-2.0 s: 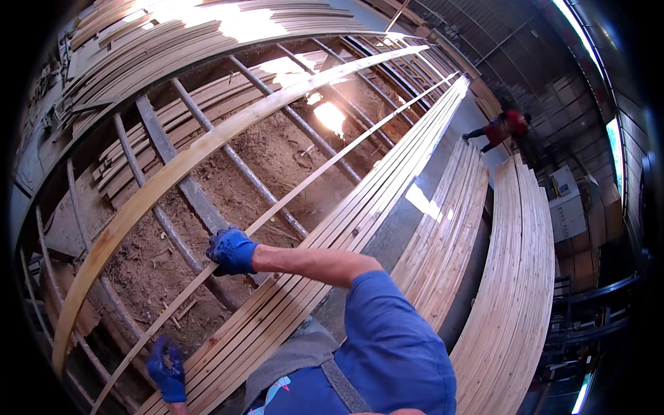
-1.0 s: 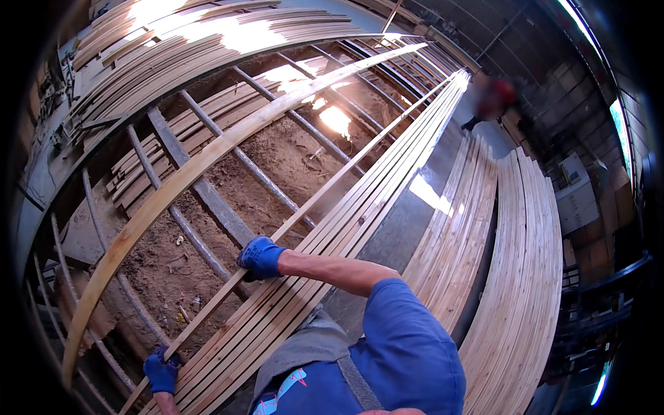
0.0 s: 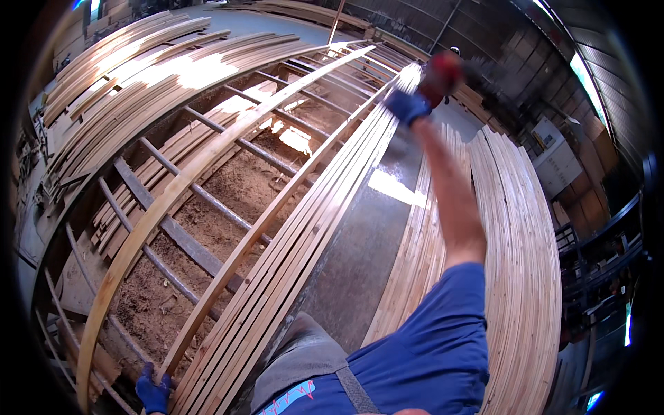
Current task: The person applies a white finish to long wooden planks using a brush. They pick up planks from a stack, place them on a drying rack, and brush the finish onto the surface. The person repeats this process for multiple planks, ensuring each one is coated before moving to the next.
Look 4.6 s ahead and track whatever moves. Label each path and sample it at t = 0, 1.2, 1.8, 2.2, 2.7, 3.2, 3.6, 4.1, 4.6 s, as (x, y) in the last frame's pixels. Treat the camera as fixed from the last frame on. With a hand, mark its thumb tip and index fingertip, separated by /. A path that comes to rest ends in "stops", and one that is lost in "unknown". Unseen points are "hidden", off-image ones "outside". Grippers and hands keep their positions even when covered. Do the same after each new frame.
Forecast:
long narrow wooden plank: (278, 205) outside (153, 404) (164, 359) (173, 348) (178, 362) (163, 369) outside (195, 323)
left hand: (162, 375)/(151, 366) outside unknown
right hand: (387, 102)/(387, 99) (163, 406)/(146, 400) (163, 399)/(162, 390) (153, 396)/(149, 390) (140, 398)/(155, 388) (159, 404)/(154, 395) (157, 404)/(156, 397) (163, 400)/(161, 394) (161, 397)/(160, 394)

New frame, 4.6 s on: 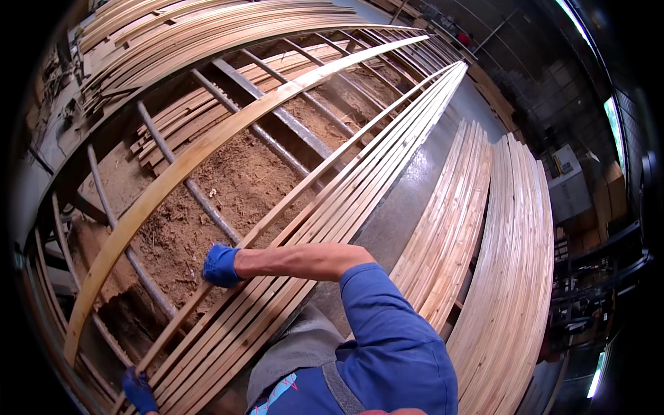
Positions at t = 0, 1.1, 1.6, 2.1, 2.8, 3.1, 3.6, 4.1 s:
long narrow wooden plank: (290, 199) (181, 325) (183, 338) (183, 338) hidden hidden hidden hidden
long wide yellowish wooden plank: (218, 136) (218, 136) (218, 136) (141, 252) (139, 394) hidden hidden hidden
left hand: (136, 366)/(133, 365) (170, 334)/(166, 337) (173, 345)/(166, 345) (172, 343)/(167, 347) (167, 340)/(158, 343) (193, 414)/outside (337, 392)/(338, 385) outside
right hand: (227, 272)/(225, 270) (258, 252)/(252, 243) (235, 245)/(231, 245) (178, 197)/(182, 190) (162, 287)/(155, 284) outside outside outside

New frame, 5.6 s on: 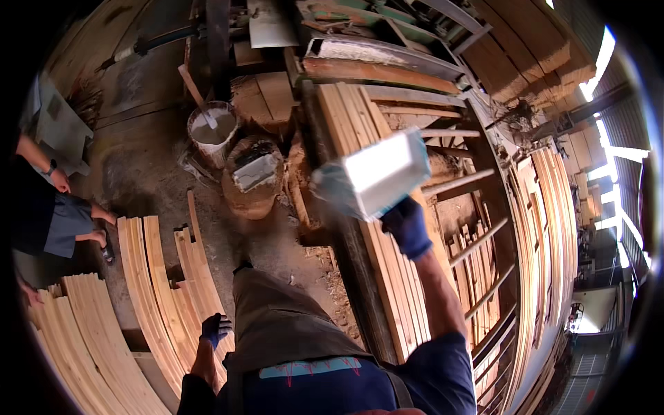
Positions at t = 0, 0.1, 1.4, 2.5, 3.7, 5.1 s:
teal box-shaped finish applicator with handle: (376, 174) (399, 195) (421, 251) (412, 120) (383, 74) (350, 61)
left hand: (218, 313)/(225, 317) (220, 310)/(227, 316) (287, 134)/(298, 146) (236, 200)/(242, 210) (220, 237)/(229, 245) (222, 274)/(230, 280)
right hand: (378, 198)/(374, 201) (404, 223)/(400, 227) (418, 275)/(418, 269) (417, 139)/(412, 149) (385, 98)/(386, 105) (355, 78)/(357, 90)

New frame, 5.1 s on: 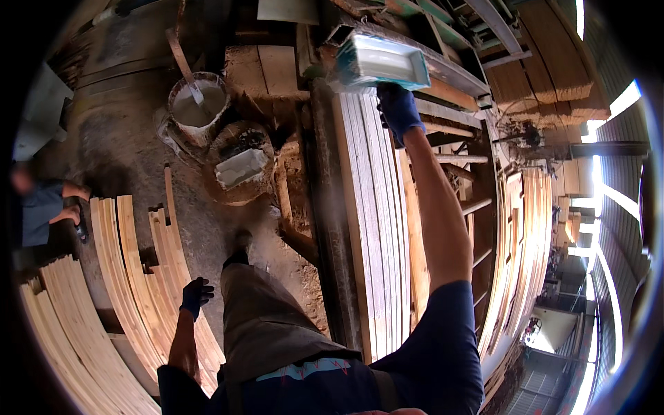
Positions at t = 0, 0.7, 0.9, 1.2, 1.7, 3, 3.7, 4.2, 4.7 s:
long narrow wooden plank: hidden hidden hidden hidden hidden (377, 365) (377, 365) (377, 365) outside
teal box-shaped finish applicator with handle: (380, 63) (414, 234) (417, 314) (419, 372) (409, 407) outside outside outside outside
left hand: (199, 277)/(207, 282) (248, 310)/(251, 306) (367, 397)/(372, 390) (388, 412)/(401, 398) outside outside outside outside outside
right hand: (381, 86)/(378, 100) (409, 257)/(406, 255) (410, 336)/(409, 329) (409, 384)/(409, 381) (403, 411)/(398, 407) outside outside outside outside

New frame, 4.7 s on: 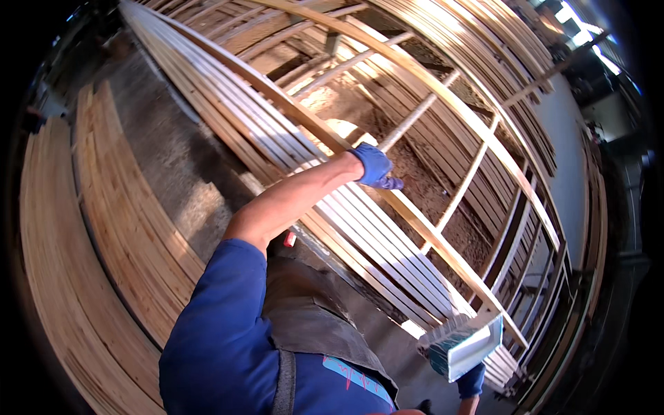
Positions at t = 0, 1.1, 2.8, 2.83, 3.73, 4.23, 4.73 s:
teal box-shaped finish applicator with handle: (464, 345) (259, 86) (533, 348) (533, 347) (497, 337) (511, 370) (519, 370)
left hand: (400, 188)/(371, 176) (230, 254)/(233, 248) (379, 373)/(378, 371) (382, 373)/(380, 371) (382, 378)/(383, 376) (385, 379)/(384, 378) (386, 381)/(385, 381)
right hand: (459, 357)/(464, 347) (282, 94)/(281, 89) (532, 358)/(533, 354) (532, 359)/(533, 355) (499, 348)/(500, 344) (508, 377)/(510, 368) (517, 378)/(520, 372)

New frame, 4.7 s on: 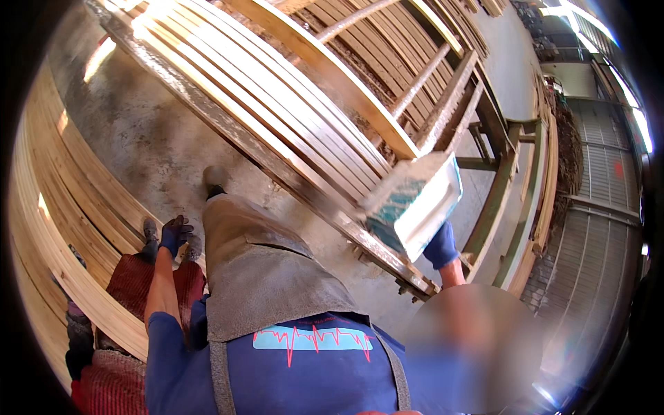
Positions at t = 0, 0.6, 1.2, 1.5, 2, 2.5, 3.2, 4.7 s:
teal box-shaped finish applicator with handle: (415, 205) (458, 222) (442, 216) (395, 200) outside outside (172, 8) hidden
left hand: (181, 214)/(187, 219) (180, 226)/(185, 232) (189, 224)/(191, 229) (175, 216)/(179, 221) (122, 159)/(126, 161) (77, 118)/(83, 118) (80, 117)/(84, 120) unknown
right hand: (415, 225)/(418, 212) (454, 241)/(455, 234) (434, 241)/(441, 225) (390, 228)/(393, 210) (168, 11)/outside outside (155, 26)/(166, 21) unknown

